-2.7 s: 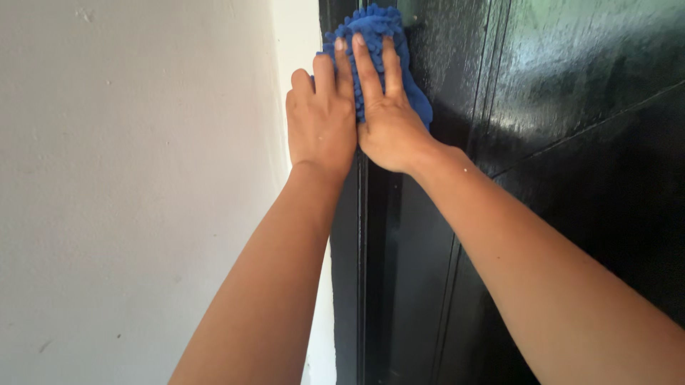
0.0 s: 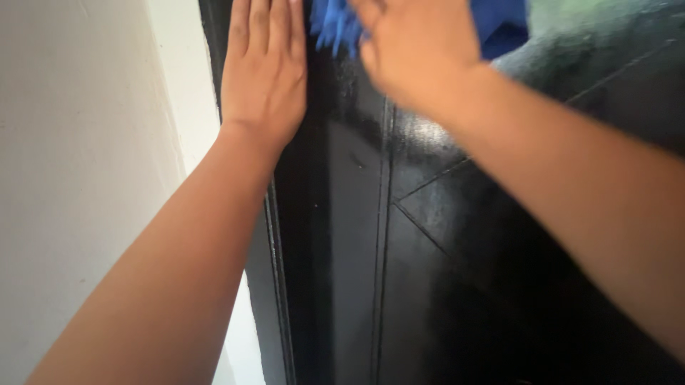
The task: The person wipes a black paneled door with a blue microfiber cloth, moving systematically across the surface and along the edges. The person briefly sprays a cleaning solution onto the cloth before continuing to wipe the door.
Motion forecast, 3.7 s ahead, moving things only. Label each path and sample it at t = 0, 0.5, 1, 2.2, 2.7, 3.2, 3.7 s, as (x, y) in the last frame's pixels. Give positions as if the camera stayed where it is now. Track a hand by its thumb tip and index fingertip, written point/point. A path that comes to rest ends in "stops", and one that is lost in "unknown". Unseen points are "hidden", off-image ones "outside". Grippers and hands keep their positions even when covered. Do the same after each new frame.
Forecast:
blue microfiber cloth: hidden (409, 32) (423, 25) outside (495, 75) (599, 0) outside
left hand: (292, 58)/outside (287, 80)/(283, 18) (291, 82)/(285, 20) (288, 85)/(279, 25) (291, 84)/(283, 27) (294, 88)/(282, 28) (327, 94)/(303, 37)

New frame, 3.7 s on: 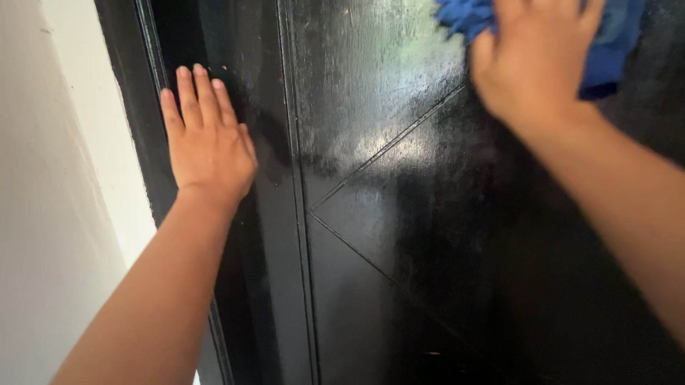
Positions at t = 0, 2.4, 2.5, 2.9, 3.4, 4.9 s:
blue microfiber cloth: (551, 27) hidden hidden (515, 91) (472, 108) (501, 111)
left hand: (242, 124)/(214, 76) (330, 166)/(334, 105) (319, 167)/(326, 107) (302, 176)/(305, 122) (306, 185)/(309, 125) (299, 183)/(316, 126)

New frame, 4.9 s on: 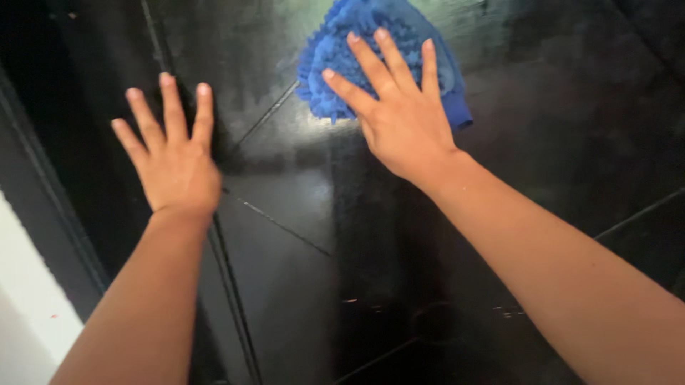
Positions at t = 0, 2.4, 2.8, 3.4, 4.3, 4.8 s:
blue microfiber cloth: (381, 62) outside (680, 29) outside outside outside
right hand: (359, 111)/(328, 74) outside (602, 59)/outside (679, 10)/outside (673, 91)/(678, 23) outside

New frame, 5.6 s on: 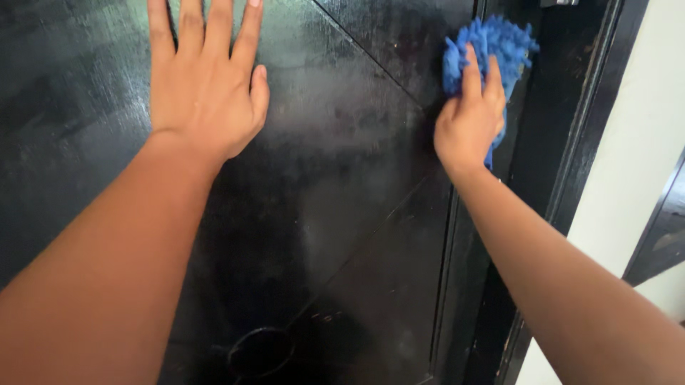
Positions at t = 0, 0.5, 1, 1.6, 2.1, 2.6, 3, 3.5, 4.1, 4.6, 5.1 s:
blue microfiber cloth: (487, 75) (484, 187) (418, 131) (273, 285) (315, 143) (288, 246) (289, 249) (310, 202) (288, 291) (349, 199) (288, 259)
left hand: (260, 68)/(246, 10) (261, 119)/(250, 60) (222, 148)/(214, 85) (176, 222)/(171, 165) (179, 226)/(170, 168) (186, 245)/(175, 188) (181, 270)/(173, 215) (183, 279)/(170, 226) (185, 307)/(173, 254) stops
right hand: (460, 102)/(469, 48) (460, 190)/(487, 162) (381, 148)/(405, 106) (261, 326)/(222, 312) (308, 192)/(273, 161) (276, 288)/(243, 262) (286, 283)/(248, 274) (295, 245)/(269, 204) (288, 329)/(247, 320) (337, 238)/(318, 201) (266, 306)/(247, 266)

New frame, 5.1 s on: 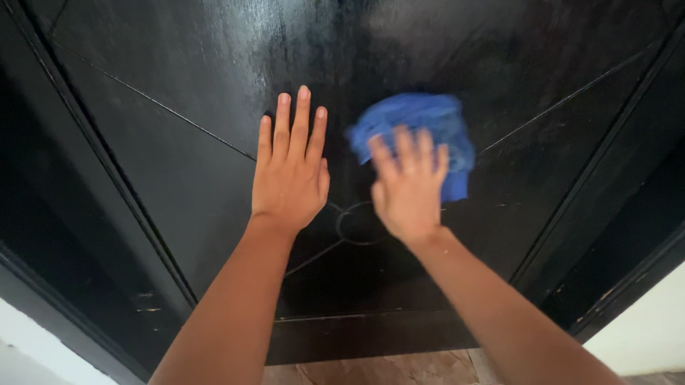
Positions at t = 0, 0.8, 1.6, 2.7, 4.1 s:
blue microfiber cloth: (415, 141) (563, 129) (502, 114) (565, 100) outside
left hand: (322, 162)/(320, 109) (323, 165)/(319, 112) (324, 167)/(318, 115) (379, 163)/(384, 111) (394, 178)/(401, 128)
right hand: (383, 182)/(376, 138) (514, 155)/(545, 110) (462, 148)/(477, 95) (523, 131)/(544, 75) (667, 91)/outside

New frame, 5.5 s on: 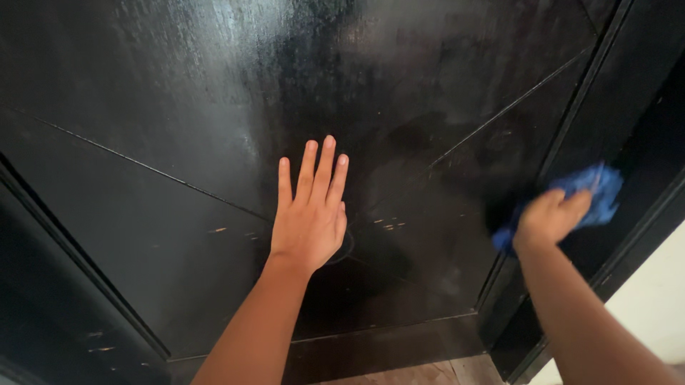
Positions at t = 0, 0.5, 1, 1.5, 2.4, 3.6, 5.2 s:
blue microfiber cloth: (567, 203) (562, 186) (416, 171) (325, 198) (238, 206) (102, 175) outside
left hand: (341, 205)/(342, 156) (330, 207)/(336, 158) (297, 223)/(297, 174) (250, 244)/(245, 198) (168, 258)/(148, 210) (68, 233)/(34, 168) outside
right hand: (560, 193)/(590, 182) (539, 174)/(583, 160) (373, 190)/(380, 148) (316, 230)/(277, 217) (225, 246)/(180, 229) (115, 225)/(77, 203) outside

